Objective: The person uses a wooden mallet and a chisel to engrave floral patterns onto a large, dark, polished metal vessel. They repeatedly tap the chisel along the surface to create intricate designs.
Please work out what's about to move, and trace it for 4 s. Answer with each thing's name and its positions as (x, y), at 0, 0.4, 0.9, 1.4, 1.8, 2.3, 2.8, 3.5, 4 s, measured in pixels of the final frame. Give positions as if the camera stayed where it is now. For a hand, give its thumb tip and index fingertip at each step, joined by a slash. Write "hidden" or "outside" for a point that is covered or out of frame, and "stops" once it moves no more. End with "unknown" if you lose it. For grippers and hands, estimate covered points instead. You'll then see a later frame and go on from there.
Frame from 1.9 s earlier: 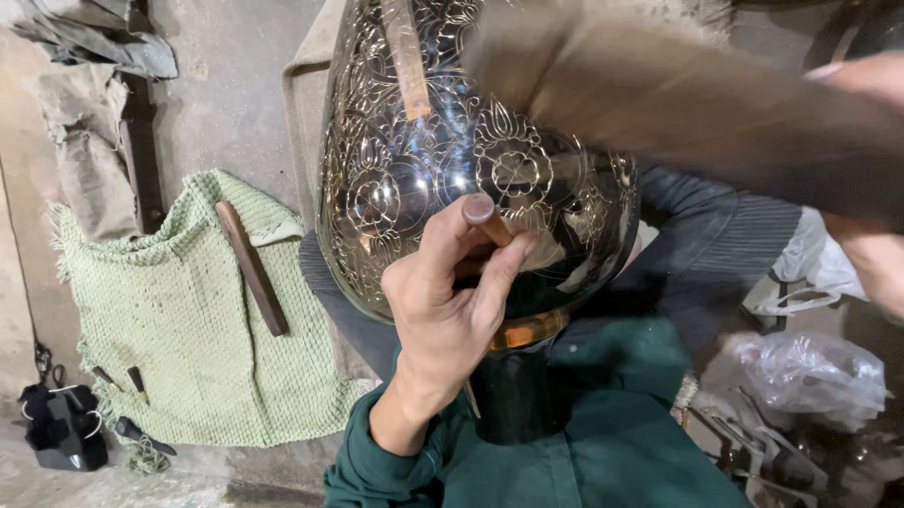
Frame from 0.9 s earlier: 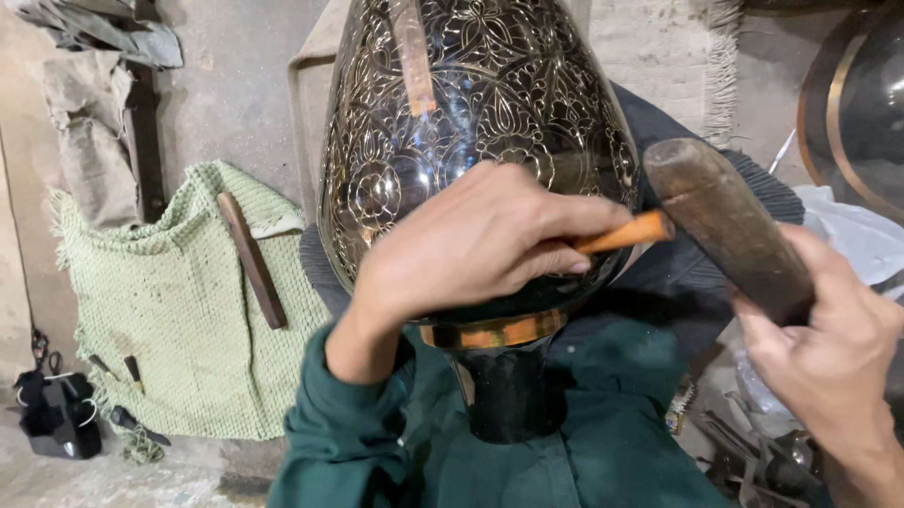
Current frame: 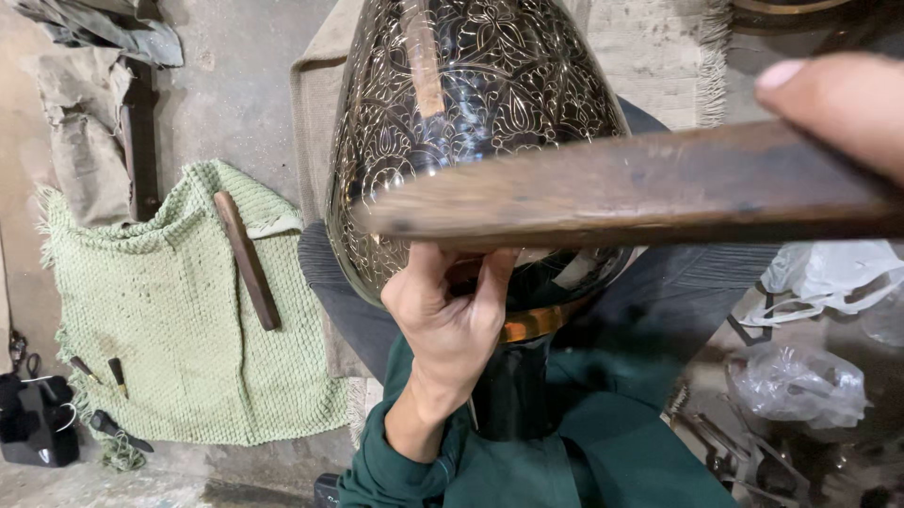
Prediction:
wooden mallet stick: (650, 190) (633, 216) (684, 164) (687, 144) (755, 90) (754, 188) (737, 179) (731, 145) (742, 103)
orange-handled chisel: hidden hidden (486, 207) (490, 212) (534, 197) (588, 209) (542, 198) (546, 194) (525, 193)
left hand: (503, 244)/(476, 227) (494, 252)/(471, 235) (513, 220)/(485, 182) (509, 229)/(490, 200) (545, 231)/(547, 165) (578, 241)/(600, 184) (546, 230)/(553, 170) (546, 233)/(547, 174) (531, 227)/(527, 172)
right hand: (791, 188)/(739, 91) (783, 197)/(735, 101) (818, 219)/(763, 121) (790, 180)/(771, 86) (804, 192)/(798, 114) (834, 244)/(833, 177) (819, 240)/(816, 168) (802, 200)/(801, 126) (810, 170)/(770, 128)

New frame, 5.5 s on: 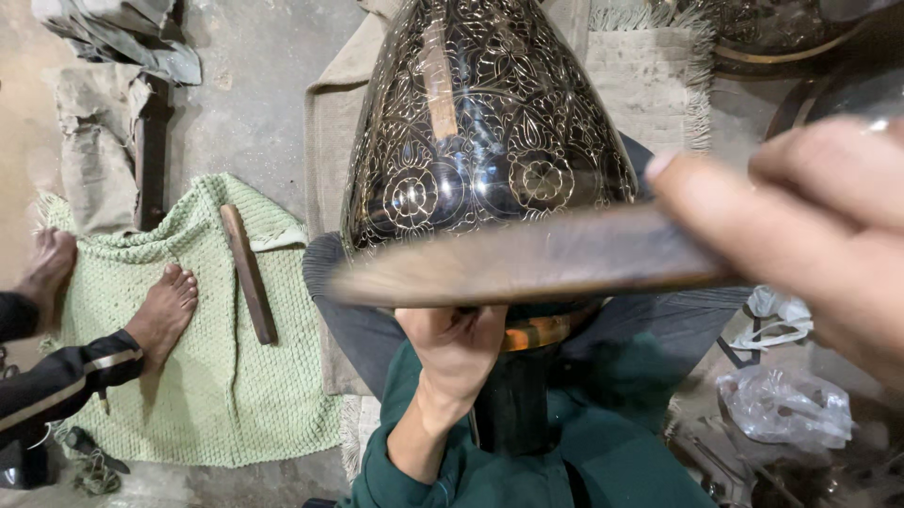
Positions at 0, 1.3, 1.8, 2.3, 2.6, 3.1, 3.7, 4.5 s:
wooden mallet stick: (579, 254) (704, 196) (772, 249) (788, 273) (689, 286) (756, 269) (717, 207) (639, 235)
orange-handled chisel: hidden (551, 227) (607, 236) (624, 260) (606, 234) (615, 250) (560, 222) hidden
left hand: (498, 279)/(493, 272) (557, 249)/(561, 188) (592, 271)/(621, 217) (597, 288)/(639, 243) (595, 271)/(624, 222) (592, 276)/(628, 234) (559, 251)/(564, 201) (524, 265)/(505, 257)
right hand: (753, 247)/(660, 171) (807, 216)/(781, 171) (771, 302)/(803, 251) (735, 331)/(783, 289) (714, 349)/(725, 280) (742, 314)/(801, 257) (786, 270)/(779, 198) (781, 223)/(730, 153)

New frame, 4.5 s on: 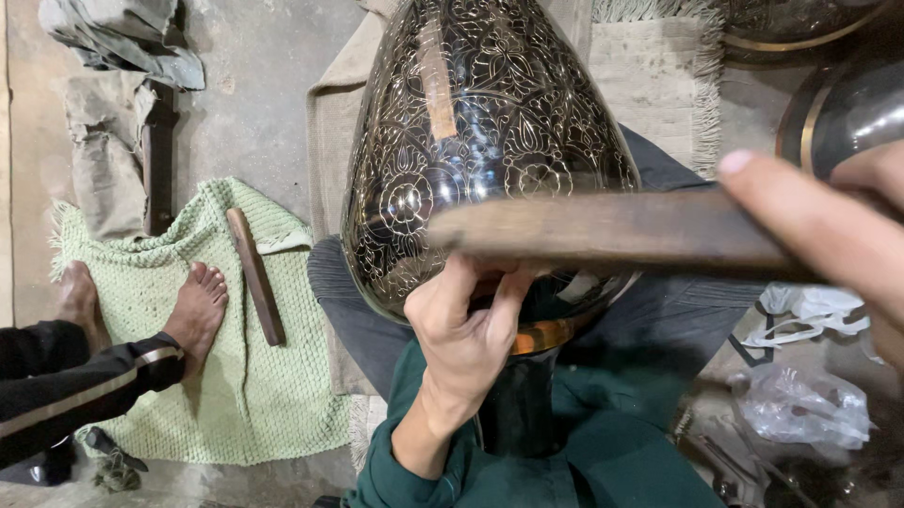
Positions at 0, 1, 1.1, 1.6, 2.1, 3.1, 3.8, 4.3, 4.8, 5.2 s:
wooden mallet stick: (643, 233) (682, 187) (687, 192) (679, 195) (703, 196) (609, 224) (629, 190) (725, 161) (754, 287) (727, 316)
orange-handled chisel: hidden (437, 238) (435, 231) (516, 211) (548, 226) hidden (471, 258) (532, 229) (593, 251) (606, 275)
left hand: (523, 265)/(503, 258) (483, 238)/(462, 229) (482, 242)/(456, 220) (532, 244)/(524, 176) (546, 258)/(549, 200) (497, 269)/(478, 263) (506, 255)/(468, 236) (539, 249)/(536, 206) (573, 280)/(605, 228) (576, 304)/(623, 260)
right hand: (792, 220)/(738, 147) (786, 225)/(769, 149) (776, 250)/(768, 148) (787, 243)/(752, 168) (803, 237)/(779, 183) (777, 201)/(733, 151) (791, 196)/(748, 144) (810, 231)/(787, 164) (767, 339)/(817, 292) (712, 345)/(774, 328)

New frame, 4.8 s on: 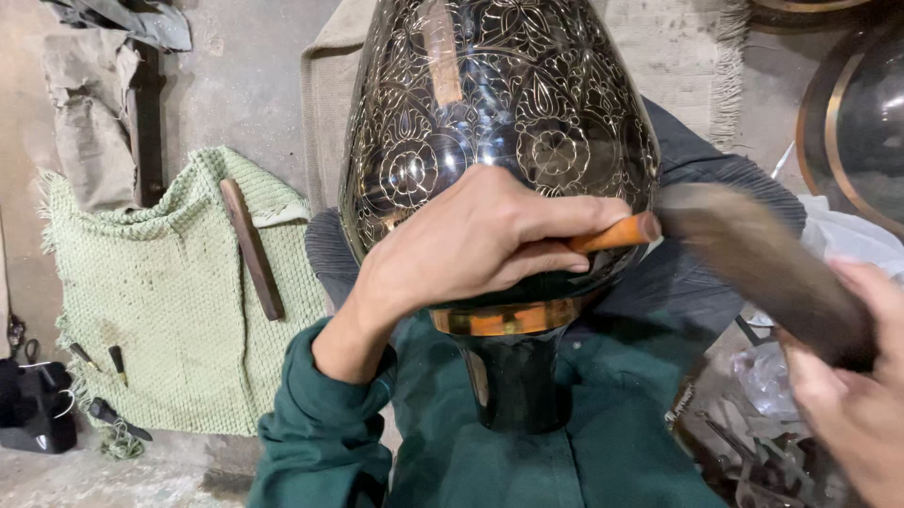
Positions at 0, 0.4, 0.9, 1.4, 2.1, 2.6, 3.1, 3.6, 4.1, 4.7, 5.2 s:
wooden mallet stick: (770, 271) (741, 302) (683, 286) (816, 342) (799, 288) (804, 195) (823, 171) (734, 210) (846, 227) (753, 273) (738, 242)
orange-handled chisel: (612, 236) (625, 262) (628, 243) (633, 263) (620, 222) (552, 197) (572, 209) (562, 216) (602, 238) (597, 254) (581, 307)
left hand: (589, 266)/(626, 212) (591, 292)/(643, 246) (595, 282)/(653, 230) (595, 285)/(656, 247) (596, 257)/(633, 202) (557, 238)/(563, 166) (565, 247)/(580, 188) (559, 253)/(576, 195) (581, 268)/(615, 208) (572, 277)/(601, 234) (569, 299)/(588, 290)
right hand: (780, 325)/(837, 277) (724, 330)/(791, 314) (680, 327)/(716, 285) (719, 321)/(794, 307) (748, 306)/(815, 275) (774, 259)/(800, 178) (797, 264)/(794, 181) (766, 261)/(801, 200) (769, 291)/(792, 266) (759, 302)/(803, 266) (701, 314)/(759, 276)

